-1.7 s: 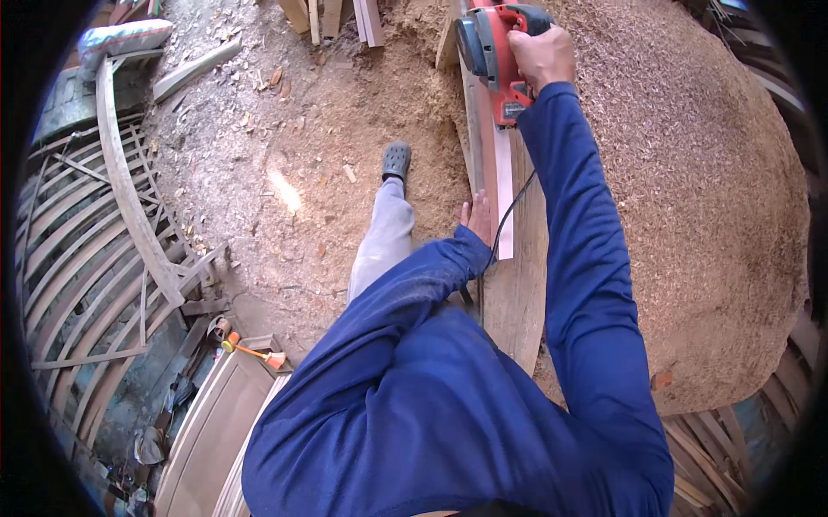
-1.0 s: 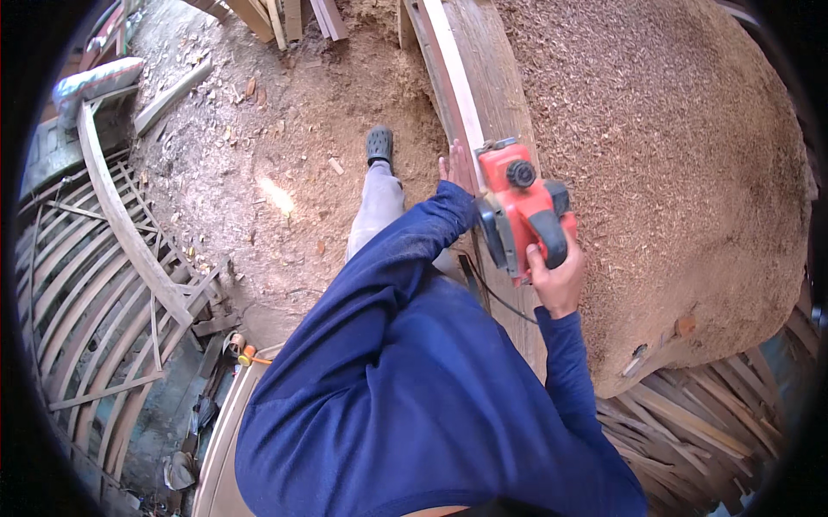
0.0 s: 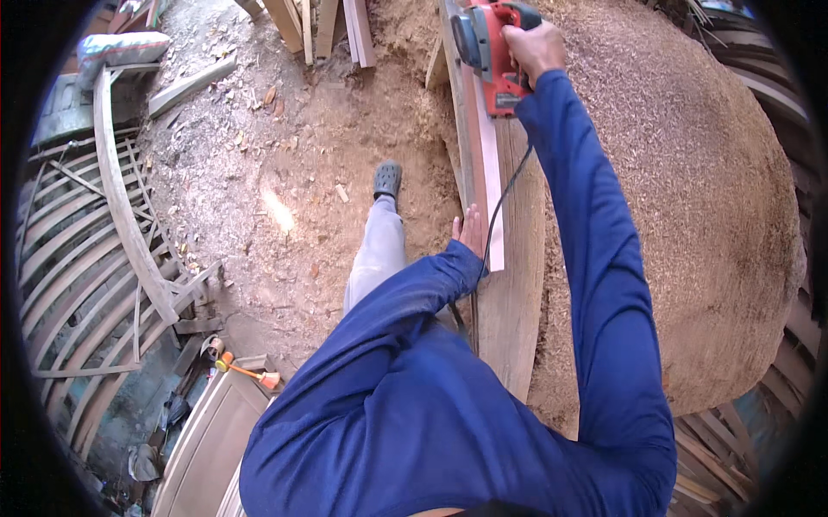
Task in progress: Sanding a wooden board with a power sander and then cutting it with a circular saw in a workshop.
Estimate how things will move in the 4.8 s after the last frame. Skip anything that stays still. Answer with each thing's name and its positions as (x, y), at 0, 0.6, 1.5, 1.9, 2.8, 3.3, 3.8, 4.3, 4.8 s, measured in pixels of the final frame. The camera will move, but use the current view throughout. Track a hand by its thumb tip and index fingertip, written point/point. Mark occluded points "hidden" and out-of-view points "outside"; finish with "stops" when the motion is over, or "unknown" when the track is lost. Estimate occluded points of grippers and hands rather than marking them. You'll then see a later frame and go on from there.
red electric hand planer: (493, 43) (546, 378) (525, 384) (527, 376) stops
pinkish wooden board: (484, 149) (481, 149) (496, 81) (505, 93) (489, 100) (489, 174) (507, 211) (535, 224) (542, 196)
left hand: (477, 237)/(475, 212) (494, 249)/(475, 200) (535, 165)/(524, 137) (545, 141)/(543, 144) (529, 195)/(517, 158) (497, 262)/(477, 198) (497, 279)/(487, 250) (546, 285)/(558, 267) (501, 222)/(557, 225)
right hand: (509, 34)/(513, 41) (544, 363)/(564, 347) (520, 380)/(530, 371) (519, 378)/(529, 368) (516, 379)/(536, 362) stops

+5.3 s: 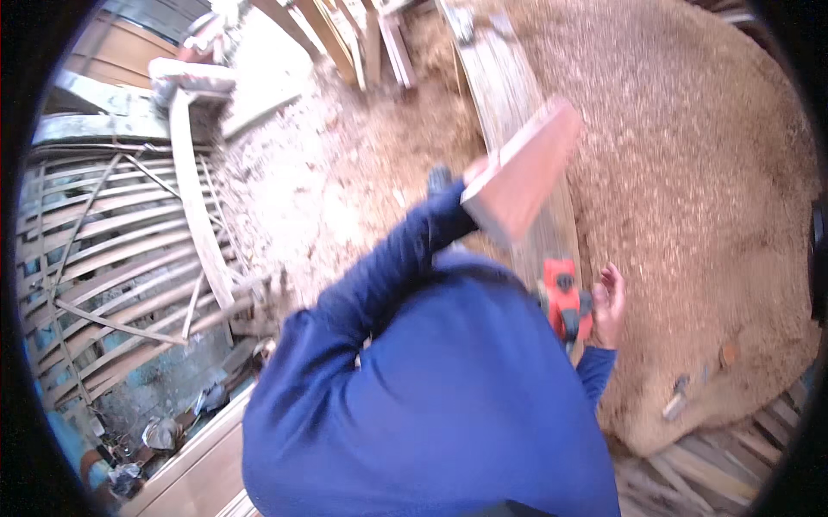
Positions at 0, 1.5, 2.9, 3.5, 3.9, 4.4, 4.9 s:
red electric hand planer: (563, 300) (563, 300) (563, 300) (563, 300) (557, 311) (513, 205) (455, 73)
pinkish wooden board: (524, 171) (520, 146) (480, 99) (432, 40) stops
left hand: (505, 150)/(535, 171) (491, 121)/(537, 133) (407, 176)/(431, 175) (394, 189)/(411, 190) (461, 170)/(465, 175) (375, 225)/(377, 229) (350, 248)/(351, 251)
right hand: (599, 287)/(610, 265) (538, 199)/(552, 150) (500, 180)/(510, 151) (552, 270)/(589, 249) (553, 328)/(564, 320) (537, 248)/(544, 241) (499, 117)/(505, 112)

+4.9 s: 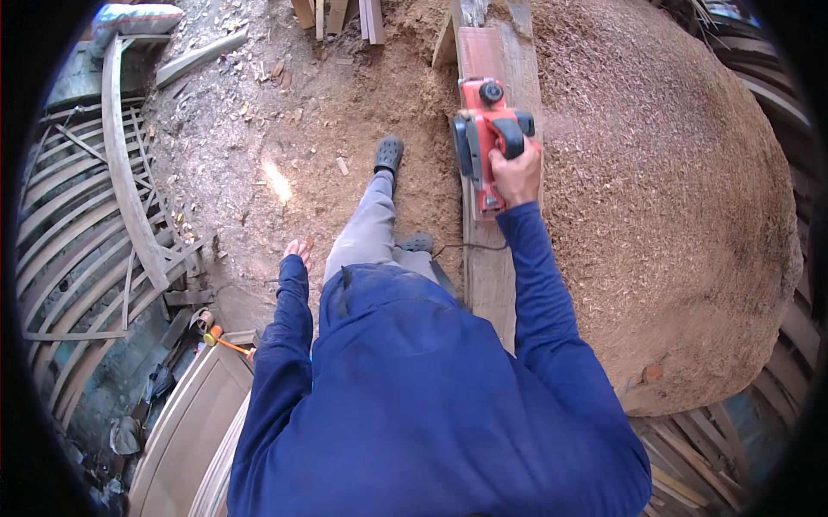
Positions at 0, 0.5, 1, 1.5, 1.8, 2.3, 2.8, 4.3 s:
red electric hand planer: (489, 133) (505, 115) (518, 142) (511, 104) (498, 210) (491, 58) (486, 204) (498, 104)
left hand: (294, 240)/(294, 239) (308, 230)/(305, 229) (314, 245)/(310, 244) (311, 242)/(306, 240) (315, 252)/(313, 251) (311, 238)/(307, 236) stops
right hand: (497, 149)/(504, 141) (517, 137)/(526, 125) (516, 162)/(525, 152) (515, 123)/(518, 116) (498, 240)/(511, 224) (499, 62)/(504, 54) (488, 239)/(497, 230) (519, 135)/(527, 125)

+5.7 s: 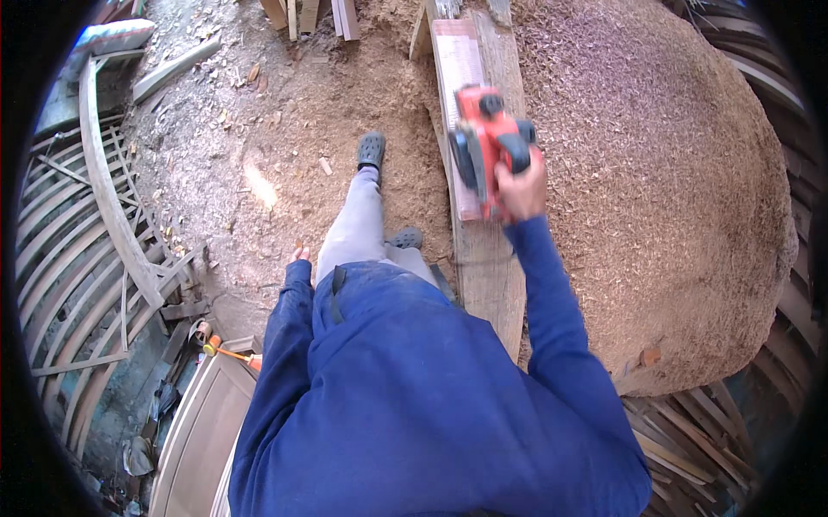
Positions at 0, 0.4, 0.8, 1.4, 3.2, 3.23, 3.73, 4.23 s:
red electric hand planer: (490, 142) (520, 93) (529, 306) (526, 313) (514, 313) (514, 313) (522, 317) (515, 291)
pinkish wooden board: (459, 88) (459, 88) (487, 169) (504, 147) (513, 127) (514, 127) (496, 158) (486, 159)
left hand: (303, 248)/(300, 245) (348, 205)/(337, 193) (498, 197)/(439, 171) (425, 103)/(488, 105) (450, 78)/(500, 85) (450, 77)/(500, 84) (469, 186)/(449, 163) (467, 172)/(425, 146)
right hand: (503, 164)/(509, 153) (529, 116)/(537, 104) (529, 330)/(542, 317) (521, 335)/(533, 329) (511, 333)/(528, 319) (510, 333)/(527, 320) (520, 339)/(534, 324) (514, 318)/(521, 307)

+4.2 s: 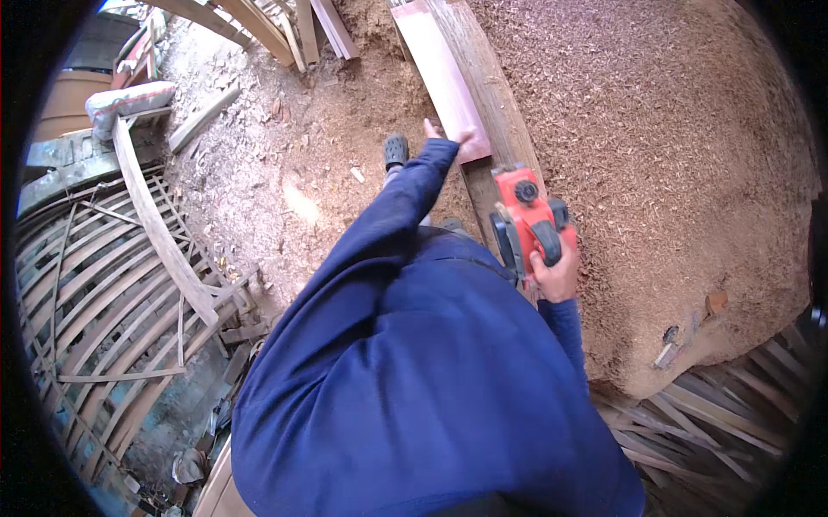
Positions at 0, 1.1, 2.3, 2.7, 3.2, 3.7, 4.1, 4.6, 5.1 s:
red electric hand planer: (530, 224) (448, 61) (461, 15) (492, 186) (453, 122) (419, 50) (404, 21) (420, 1) (517, 207)
pinkish wooden board: (445, 78) (445, 78) (408, 50) (410, 59) (410, 59) (410, 59) (410, 59) (410, 59) (429, 70)
left hand: (468, 132)/(427, 122) (439, 157)/(420, 142) (474, 150)/(444, 127) (414, 150)/(397, 141) (386, 180)/(372, 173) (452, 151)/(440, 136) (451, 144)/(448, 130) (413, 154)/(409, 144) (469, 143)/(436, 119)
right hand: (536, 253)/(542, 241) (458, 65)/(464, 60) (472, 25)/(475, 15) (505, 215)/(514, 204) (464, 140)/(473, 129) (425, 50)/(432, 43) (407, 13)/(418, 8) outside (527, 235)/(535, 222)

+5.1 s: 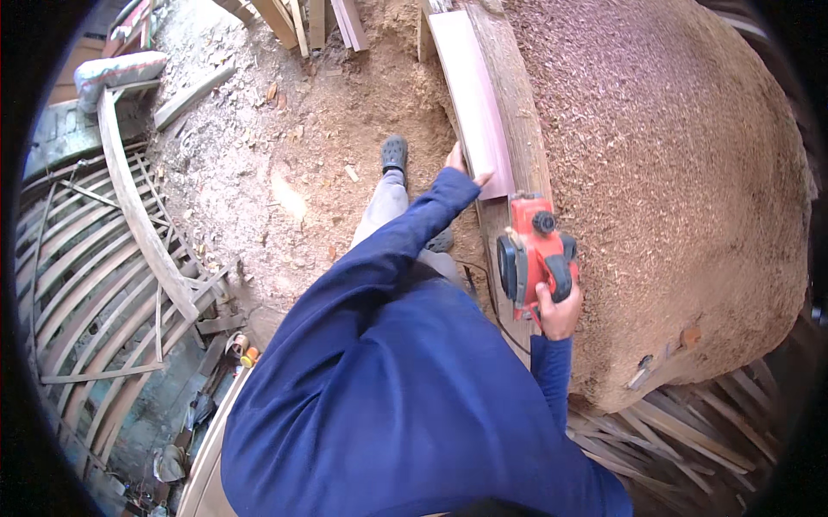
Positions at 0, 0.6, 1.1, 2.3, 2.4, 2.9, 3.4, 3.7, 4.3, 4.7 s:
red electric hand planer: (536, 253) (521, 272) (485, 173) (521, 137) (524, 186) (494, 114) (458, 8) (522, 46) (553, 327) (546, 329)
pinkish wooden board: (474, 101) (472, 97) (472, 97) (472, 97) (472, 97) (472, 97) (472, 97) (472, 97) (499, 145) (507, 170)
left hand: (488, 172)/(456, 141) (452, 142)/(447, 131) (360, 179)/(354, 174) (377, 179)/(368, 173) (392, 180)/(383, 171) (383, 190)/(373, 182) (357, 190)/(347, 187) (411, 165)/(394, 151) (519, 205)/(487, 170) (511, 203)/(524, 198)
right hand: (542, 283)/(550, 269) (523, 303)/(531, 291) (495, 199)/(503, 189) (533, 165)/(540, 153) (536, 217)/(544, 205) (507, 132)/(515, 119) (472, 0)/(476, 1) (537, 60)/(542, 45) (553, 348)/(565, 335) (542, 351)/(554, 337)

